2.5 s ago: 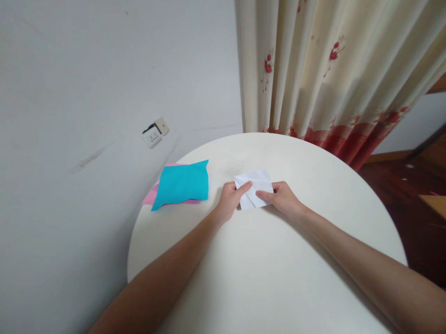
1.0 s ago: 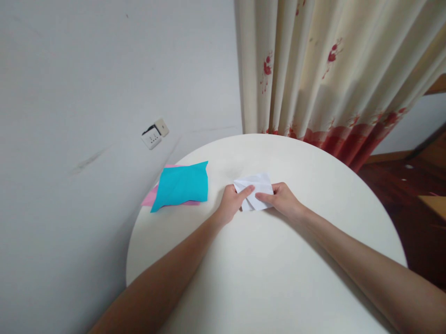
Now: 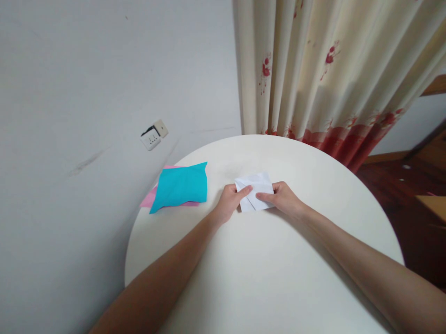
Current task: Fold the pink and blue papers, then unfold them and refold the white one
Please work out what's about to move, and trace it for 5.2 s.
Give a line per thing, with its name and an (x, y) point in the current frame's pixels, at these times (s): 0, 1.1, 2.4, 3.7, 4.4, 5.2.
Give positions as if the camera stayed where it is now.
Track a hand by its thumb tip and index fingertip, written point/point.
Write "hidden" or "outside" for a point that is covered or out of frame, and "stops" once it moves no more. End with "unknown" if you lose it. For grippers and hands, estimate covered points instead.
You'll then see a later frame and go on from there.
right hand: (255, 195)/(255, 198) (254, 196)/(254, 198) (256, 191)/(256, 196) (260, 184)/(260, 181) (270, 175)/(268, 179) (272, 175)/(272, 181)

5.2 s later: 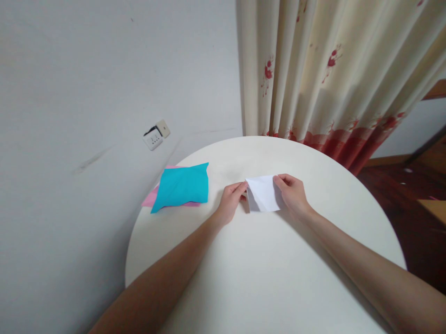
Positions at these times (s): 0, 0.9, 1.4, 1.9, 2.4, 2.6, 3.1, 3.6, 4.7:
white folded origami paper: (263, 193) (264, 195) (262, 192) (260, 190) (261, 188) (259, 183) (258, 185) (257, 187) (265, 193)
left hand: (248, 183)/(254, 188) (254, 186)/(254, 195) (251, 184)/(250, 195) (254, 187)/(253, 199) (251, 186)/(252, 197) (244, 183)/(246, 190) (253, 185)/(245, 176) (246, 183)/(251, 184) (250, 191)/(253, 178)
right hand: (274, 176)/(274, 183) (273, 179)/(277, 171) (268, 186)/(271, 180) (257, 192)/(258, 182) (268, 183)/(264, 187) (273, 181)/(273, 186) (266, 186)/(264, 186) (267, 188)/(270, 190) (268, 195)/(270, 190)

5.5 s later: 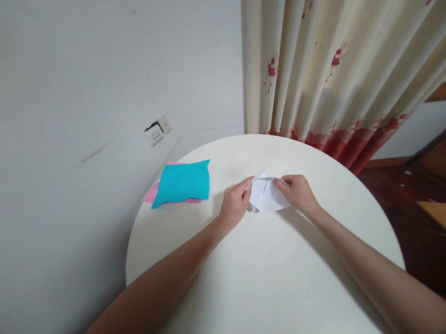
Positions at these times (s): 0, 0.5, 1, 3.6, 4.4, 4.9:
white folded origami paper: (267, 193) (265, 193) (260, 186) (253, 190) (254, 194) (259, 194)
left hand: (250, 187)/(255, 178) (249, 184)/(253, 177) (243, 181)/(245, 173) (246, 182)/(244, 192) (248, 182)/(247, 193) (252, 184)/(255, 189)
right hand: (275, 181)/(278, 190) (273, 182)/(269, 182) (269, 188)/(268, 182) (273, 175)/(265, 186) (267, 180)/(263, 187) (266, 182)/(270, 195)

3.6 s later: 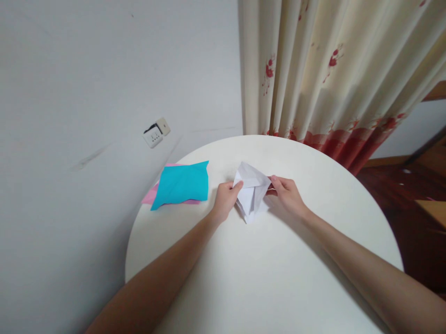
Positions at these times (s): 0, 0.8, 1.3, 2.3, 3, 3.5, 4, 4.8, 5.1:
left hand: (244, 182)/(242, 192) (246, 182)/(245, 194) (250, 185)/(253, 189) (232, 174)/(252, 185) (246, 179)/(258, 182) (244, 177)/(257, 182) (242, 178)/(260, 184) (250, 182)/(252, 185) (248, 181)/(247, 180)
right hand: (270, 175)/(262, 186) (265, 180)/(261, 187) (264, 182)/(268, 195) (263, 182)/(252, 183) (266, 179)/(259, 188) (264, 181)/(261, 192) (265, 181)/(260, 192) (258, 187)/(254, 185) (257, 190)/(254, 184)

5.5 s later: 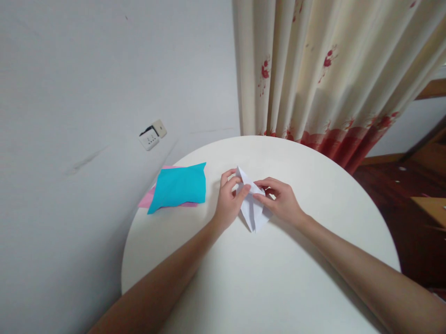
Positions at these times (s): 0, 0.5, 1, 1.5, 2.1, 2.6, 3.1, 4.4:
white folded origami paper: (251, 199) (250, 201) (251, 200) (258, 192) (258, 188) (257, 191) (257, 195) (262, 214)
left hand: (249, 185)/(248, 189) (254, 188)/(255, 189) (249, 184)/(251, 188) (245, 180)/(253, 178) (238, 182)/(237, 177) (254, 195)/(253, 179) (256, 190)/(258, 186) (265, 208)/(263, 210)
right hand: (255, 195)/(252, 187) (254, 194)/(251, 189) (256, 191)/(253, 189) (265, 180)/(265, 181) (272, 175)/(272, 176) (265, 182)/(263, 182) (261, 185)/(261, 184) (272, 172)/(266, 179)

